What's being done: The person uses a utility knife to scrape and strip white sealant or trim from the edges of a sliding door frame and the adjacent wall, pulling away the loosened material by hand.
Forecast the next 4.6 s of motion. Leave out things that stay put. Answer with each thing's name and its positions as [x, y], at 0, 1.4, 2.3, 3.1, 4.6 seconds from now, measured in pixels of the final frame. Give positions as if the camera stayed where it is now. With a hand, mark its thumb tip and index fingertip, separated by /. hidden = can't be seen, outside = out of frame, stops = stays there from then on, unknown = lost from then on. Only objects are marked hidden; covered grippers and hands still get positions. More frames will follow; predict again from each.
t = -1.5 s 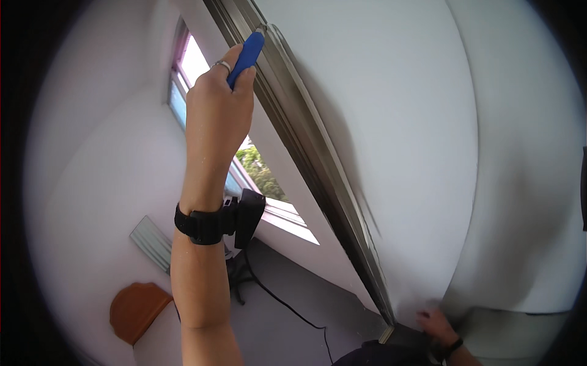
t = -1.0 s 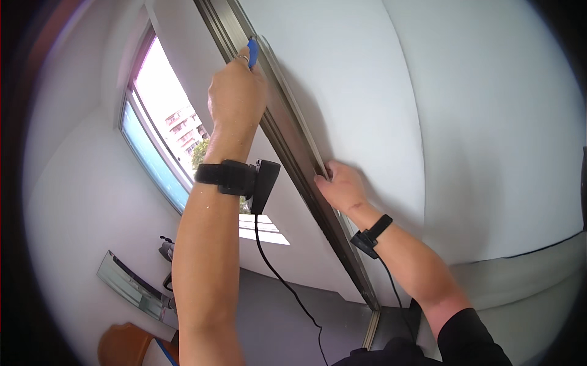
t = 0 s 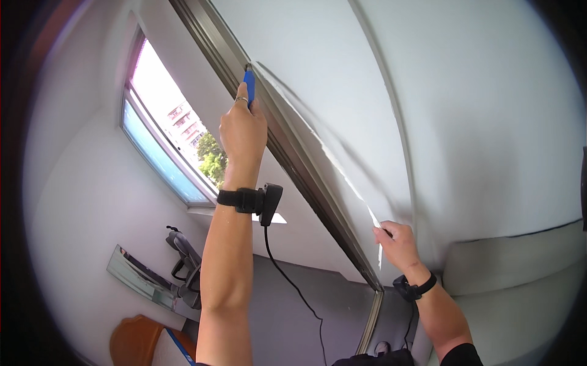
blue utility knife: [249, 88] [240, 83] [254, 94] [268, 171] [258, 107]
white sealant strips: [341, 174] [282, 87] [304, 107] [306, 113] [312, 116]
left hand: [253, 101]/[241, 87] [243, 104]/[235, 85] [257, 111]/[249, 97] [265, 182]/[273, 174] [264, 126]/[256, 109]
right hand: [377, 231]/[377, 234] [275, 84]/[281, 97] [306, 113]/[307, 126] [309, 117]/[311, 130] [311, 121]/[313, 136]

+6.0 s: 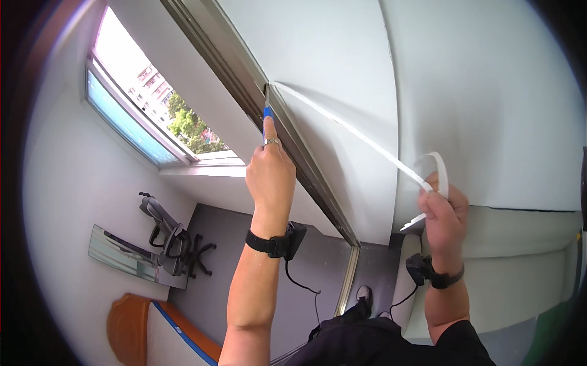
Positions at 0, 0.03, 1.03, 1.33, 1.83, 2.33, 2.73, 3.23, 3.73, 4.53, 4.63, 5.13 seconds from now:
blue utility knife: [268, 113] [269, 115] [287, 146] [279, 137] [290, 150] [303, 167] [311, 179] [320, 194] [315, 195] [320, 196] stops
white sealant strips: [427, 183] [431, 187] [314, 114] [325, 127] [335, 147] [366, 202] [386, 234] [398, 246] [409, 250] [413, 259] [403, 247] [330, 179]
left hand: [276, 144]/[265, 120] [278, 146]/[266, 123] [294, 176]/[285, 152] [289, 169]/[280, 144] [298, 178]/[289, 155] [310, 189]/[303, 171] [316, 196]/[310, 183] [323, 208]/[319, 197] [318, 207]/[314, 196] [324, 210]/[319, 198] stops
right hand: [430, 196]/[422, 203] [435, 198]/[426, 205] [298, 124]/[313, 123] [308, 120]/[314, 131] [318, 141]/[322, 154] [358, 193]/[356, 204] [383, 229]/[379, 235] [402, 245]/[398, 249] [419, 247]/[411, 250] [426, 253]/[423, 254] [408, 237]/[407, 238] [317, 170]/[317, 151]

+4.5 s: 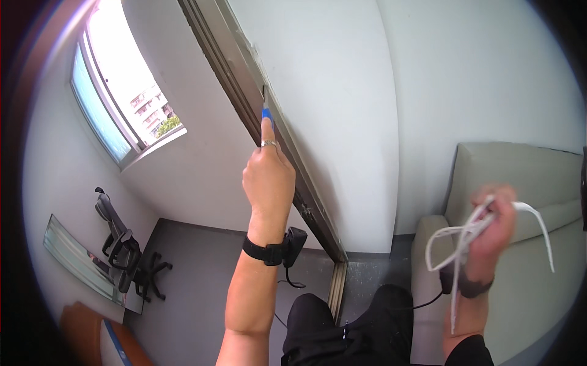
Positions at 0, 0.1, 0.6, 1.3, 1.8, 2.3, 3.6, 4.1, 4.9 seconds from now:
blue utility knife: [266, 115] [269, 120] [274, 127] [259, 107] [272, 124] [283, 151] [291, 169] [290, 212] [304, 187]
white sealant strips: [477, 222] [449, 202] [283, 88] [343, 136] [377, 188] [381, 205] [378, 216] [372, 225] [381, 237]
left hand: [275, 148]/[265, 121] [277, 154]/[267, 127] [283, 162]/[272, 131] [269, 146]/[258, 112] [279, 159]/[270, 133] [289, 181]/[279, 155] [297, 197]/[288, 173] [296, 241]/[288, 216] [313, 214]/[302, 193]
right hand: [501, 194]/[494, 204] [455, 175]/[453, 180] [257, 60]/[262, 42] [327, 94]/[327, 100] [367, 153]/[365, 158] [375, 178]/[373, 183] [372, 191]/[370, 197] [365, 203]/[364, 207] [377, 221]/[373, 222]

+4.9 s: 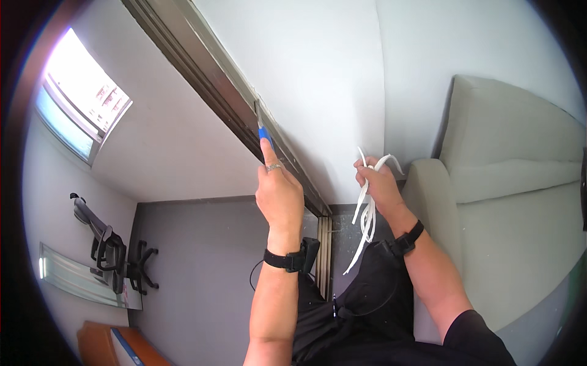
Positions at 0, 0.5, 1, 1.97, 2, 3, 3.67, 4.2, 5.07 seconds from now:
blue utility knife: [264, 135] [284, 165] [311, 198] [283, 228] [283, 227] [281, 246] [270, 254] [277, 250] [277, 250]
white sealant strips: [368, 188] [367, 190] [366, 190] [281, 89] [285, 89] [282, 91] [373, 137] [296, 116] [306, 118]
left hand: [280, 167]/[263, 142] [298, 195]/[284, 170] [319, 223]/[310, 201] [289, 244]/[275, 227] [289, 244]/[275, 226] [289, 265]/[274, 246] [279, 270]/[264, 253] [287, 268]/[272, 251] [288, 268]/[271, 251]
right hand: [361, 168]/[356, 170] [361, 169]/[356, 172] [356, 169]/[353, 171] [272, 100]/[284, 98] [275, 101]/[286, 99] [272, 100]/[283, 102] [359, 139]/[362, 137] [286, 123]/[293, 118] [294, 122]/[302, 118]

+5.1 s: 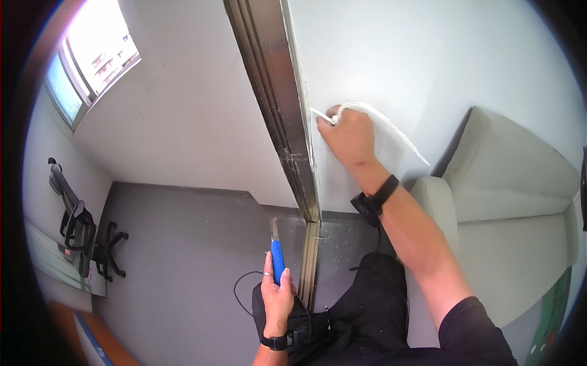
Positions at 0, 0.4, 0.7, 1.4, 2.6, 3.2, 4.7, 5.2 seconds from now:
blue utility knife: [276, 253] [277, 253] [278, 253] [279, 252] [284, 256] [309, 240] hidden hidden
white sealant strips: [337, 117] [319, 108] [318, 109] [398, 89] [377, 154] [404, 214] [392, 208] [391, 209]
right hand: [324, 118]/[331, 116] [312, 115]/[322, 119] [312, 116]/[323, 120] [383, 89]/[388, 88] [355, 148]/[356, 148] [406, 177]/[407, 185] [381, 183]/[385, 191] [380, 186]/[384, 194]

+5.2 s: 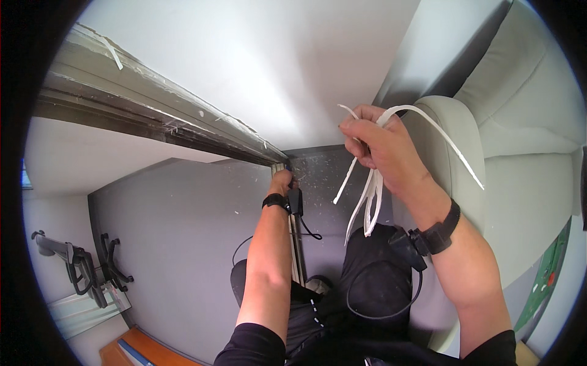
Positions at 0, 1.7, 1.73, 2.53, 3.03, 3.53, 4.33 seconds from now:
blue utility knife: hidden [250, 169] [249, 169] [201, 169] [155, 167] [51, 168] [257, 208]
left hand: [292, 174]/[294, 174] [251, 174]/[253, 162] [250, 174]/[251, 162] [197, 176]/[205, 152] [144, 175]/[160, 144] [37, 182]/[56, 132] [255, 216]/[254, 203]
right hand: [346, 125]/[356, 139] [351, 113]/[356, 120] [350, 114]/[353, 118] [355, 114]/[356, 125] [351, 110]/[352, 120] [349, 110]/[350, 124] [343, 118]/[344, 124]

